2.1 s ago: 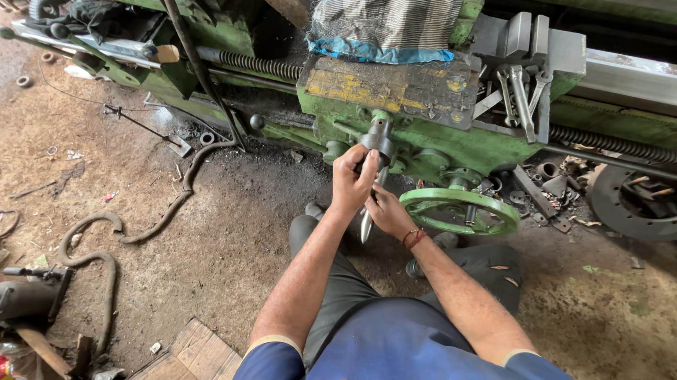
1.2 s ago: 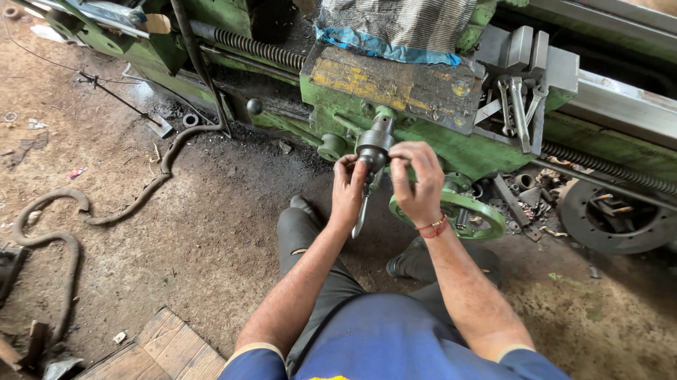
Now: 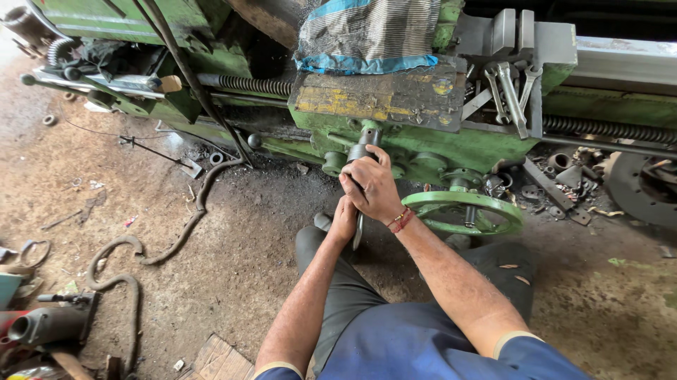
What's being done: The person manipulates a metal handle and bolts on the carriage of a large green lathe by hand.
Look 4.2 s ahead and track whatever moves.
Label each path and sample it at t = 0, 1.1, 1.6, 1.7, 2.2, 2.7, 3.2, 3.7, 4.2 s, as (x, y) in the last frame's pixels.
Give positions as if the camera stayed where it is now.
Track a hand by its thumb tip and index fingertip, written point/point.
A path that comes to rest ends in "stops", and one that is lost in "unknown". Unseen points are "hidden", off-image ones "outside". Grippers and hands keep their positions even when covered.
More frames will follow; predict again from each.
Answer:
left hand: (351, 193)/(368, 197) (346, 189)/(362, 190) (345, 187)/(360, 196) (345, 187)/(360, 196) (346, 187)/(361, 193) (346, 188)/(360, 193) (348, 187)/(360, 194) (348, 188)/(360, 186) (350, 189)/(358, 188)
right hand: (343, 176)/(346, 178) (347, 180)/(349, 176) (346, 182)/(349, 176) (347, 183)/(349, 176) (350, 183)/(352, 175) (351, 184)/(353, 174) stops

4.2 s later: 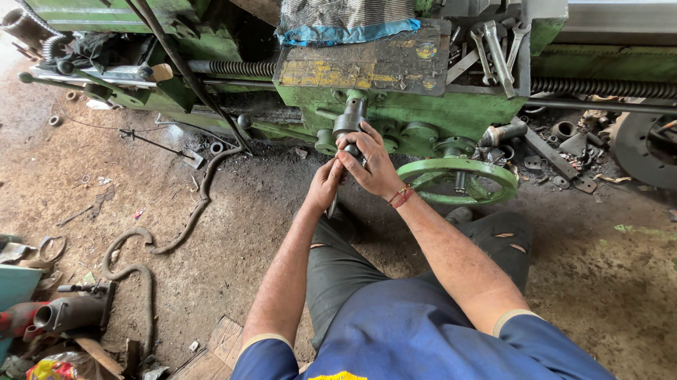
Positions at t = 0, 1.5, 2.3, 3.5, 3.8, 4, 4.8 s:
left hand: (341, 162)/(350, 162) (342, 161)/(346, 157) (343, 162)/(343, 161) (335, 157)/(339, 163) stops
right hand: (341, 154)/(342, 148) (347, 154)/(348, 147) (352, 153)/(348, 151) (353, 154)/(351, 151) stops

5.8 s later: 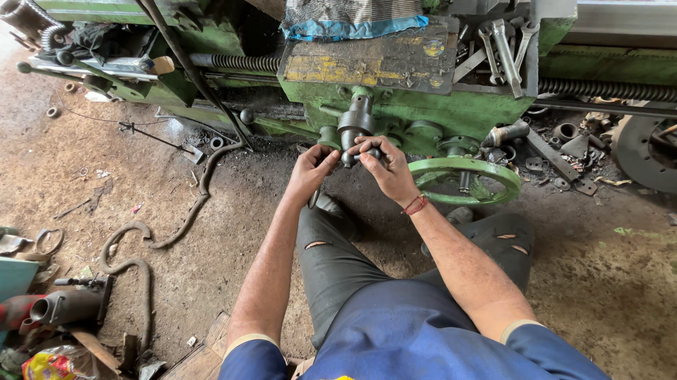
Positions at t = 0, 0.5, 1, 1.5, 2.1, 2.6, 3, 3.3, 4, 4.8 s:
left hand: (336, 154)/(337, 155) (331, 151)/(333, 153) (320, 147)/(325, 158) (328, 151)/(324, 158) (340, 153)/(326, 155) (341, 153)/(323, 157) (342, 154)/(324, 154) (340, 153)/(327, 153) (328, 146)/(320, 147) (331, 148)/(320, 150)

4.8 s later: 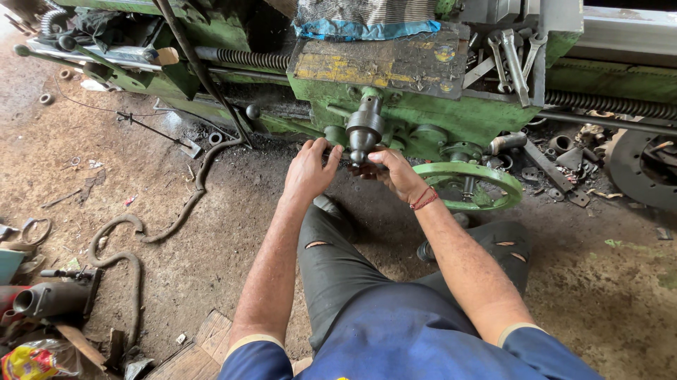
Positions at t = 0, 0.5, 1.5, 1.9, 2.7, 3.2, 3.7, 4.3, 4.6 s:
left hand: (339, 148)/(327, 150) (341, 148)/(328, 149) (344, 149)/(329, 149) (344, 149)/(329, 150) (346, 150)/(333, 148) (341, 154)/(328, 147) (337, 156)/(333, 151) (315, 144)/(328, 140) (314, 139)/(332, 141)
right hand: (374, 156)/(358, 154) (375, 158)/(359, 154) (377, 160)/(359, 156) (377, 161)/(357, 158) (379, 162)/(359, 160) (378, 166)/(357, 168) (377, 169)/(355, 172) (377, 170)/(359, 168) (370, 169)/(375, 162)

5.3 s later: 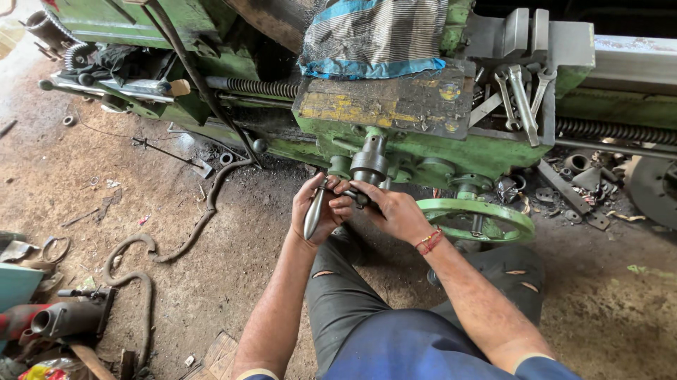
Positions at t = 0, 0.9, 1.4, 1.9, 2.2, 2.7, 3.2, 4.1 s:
right hand: (367, 212)/(355, 179) (367, 209)/(370, 186) (372, 199)/(364, 207) stops

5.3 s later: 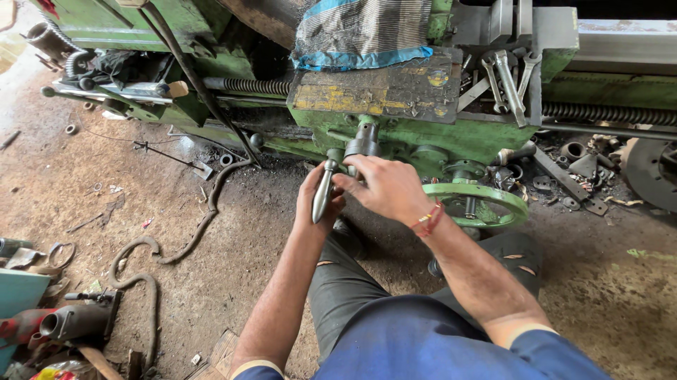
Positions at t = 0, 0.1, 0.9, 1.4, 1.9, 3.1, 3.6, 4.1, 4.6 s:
steel ball crank handle: (338, 178) (336, 177) (339, 178) (340, 178) (339, 175) (341, 284) (332, 166) (341, 149) (344, 164)
left hand: (318, 162)/(329, 168) (321, 166)/(335, 172) (349, 177)/(369, 175) (347, 181)/(366, 179) (344, 176)/(363, 174) (355, 276)/(365, 269) (342, 165)/(363, 167) (347, 163)/(360, 164) (350, 171)/(361, 174)
right hand: (337, 181)/(348, 164) (322, 188)/(348, 171) (326, 173)/(345, 175) (327, 171)/(347, 175) (329, 169)/(347, 174) (327, 282)/(353, 280) (308, 169)/(338, 164) (321, 152)/(343, 176) (328, 155)/(344, 165)

